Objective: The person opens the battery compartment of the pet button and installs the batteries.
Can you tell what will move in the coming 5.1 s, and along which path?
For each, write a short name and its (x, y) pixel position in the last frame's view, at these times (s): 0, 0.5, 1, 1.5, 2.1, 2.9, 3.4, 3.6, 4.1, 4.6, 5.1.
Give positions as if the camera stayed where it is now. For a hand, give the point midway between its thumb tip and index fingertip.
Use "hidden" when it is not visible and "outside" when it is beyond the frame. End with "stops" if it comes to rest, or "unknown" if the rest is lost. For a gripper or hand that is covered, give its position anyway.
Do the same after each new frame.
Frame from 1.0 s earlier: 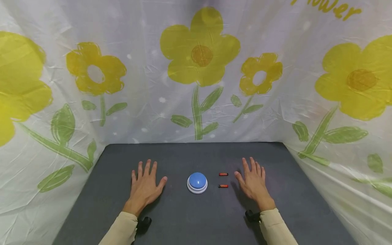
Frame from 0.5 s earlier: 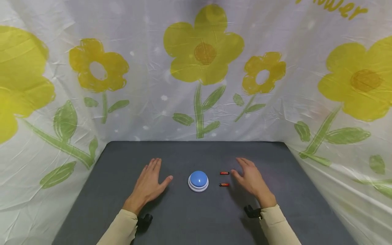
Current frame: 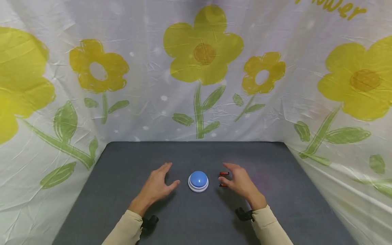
blue and white pet button: (198, 181) (198, 181) (198, 181) (198, 181) (196, 174) (190, 164) (191, 168) (190, 170) (190, 178) (190, 182) (190, 182)
white battery cover: hidden hidden hidden hidden hidden hidden (191, 163) (191, 164) (190, 171) (190, 177) (190, 177)
left hand: (172, 172) (181, 179) (188, 181) (191, 181) (187, 173) (178, 161) (179, 166) (179, 167) (179, 175) (179, 180) (179, 181)
right hand: (218, 171) (208, 175) (203, 178) (201, 181) (198, 173) (195, 165) (196, 167) (196, 168) (196, 175) (195, 181) (195, 180)

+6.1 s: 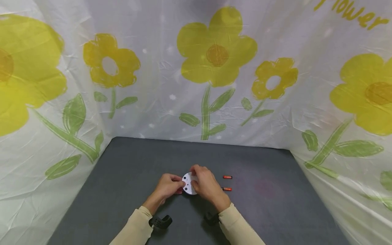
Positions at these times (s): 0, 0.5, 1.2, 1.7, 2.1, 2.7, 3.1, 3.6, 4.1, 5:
white battery cover: (192, 178) (192, 179) (191, 178) (217, 170) (242, 176) (247, 188) (247, 188) hidden hidden (249, 189)
red and black battery: (228, 177) (228, 177) (228, 177) (228, 177) (228, 177) (228, 177) (228, 177) (228, 177) (227, 177) (216, 169)
right hand: (189, 176) (187, 176) (186, 175) (213, 167) (238, 173) (243, 184) (244, 184) (233, 176) (225, 178) (213, 170)

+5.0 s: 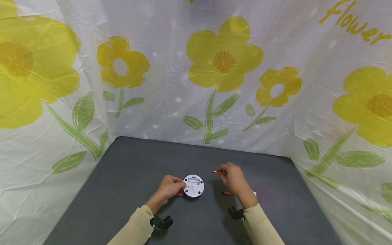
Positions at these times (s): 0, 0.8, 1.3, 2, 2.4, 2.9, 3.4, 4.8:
red and black battery: (217, 172) (198, 179) (195, 179) stops
right hand: (214, 173) (197, 178) (193, 179) (197, 175) (196, 180) (196, 181) (200, 177) (222, 192)

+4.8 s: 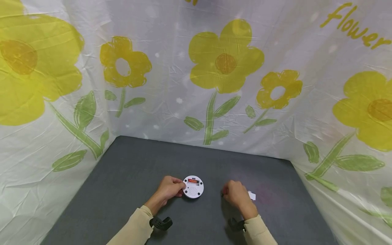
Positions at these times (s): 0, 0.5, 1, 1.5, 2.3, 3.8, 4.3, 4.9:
red and black battery: hidden (212, 183) (197, 178) (191, 179) (191, 179) (193, 181) stops
right hand: (221, 194) (209, 184) (195, 179) (187, 180) (189, 178) (195, 180) (219, 179) (242, 188)

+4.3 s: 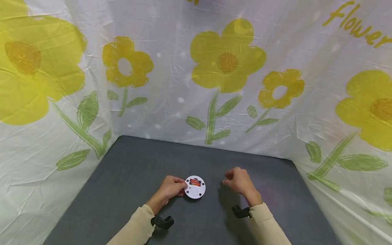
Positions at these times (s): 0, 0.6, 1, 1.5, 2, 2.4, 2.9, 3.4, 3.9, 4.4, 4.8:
white battery cover: (251, 195) (251, 195) (250, 194) (249, 194) (240, 185) (227, 178) (209, 174) (197, 176) (192, 180) stops
right hand: (221, 178) (243, 187) (245, 192) (245, 193) (235, 185) (222, 180) (205, 175) (193, 176) (189, 180) (190, 178) (194, 175)

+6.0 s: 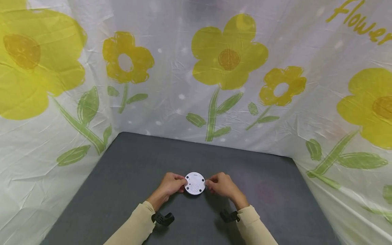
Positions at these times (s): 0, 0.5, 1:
blue and white pet button: (195, 184) (195, 180) (199, 171)
left hand: (183, 182) (185, 175) (188, 168)
right hand: (202, 184) (200, 178) (203, 171)

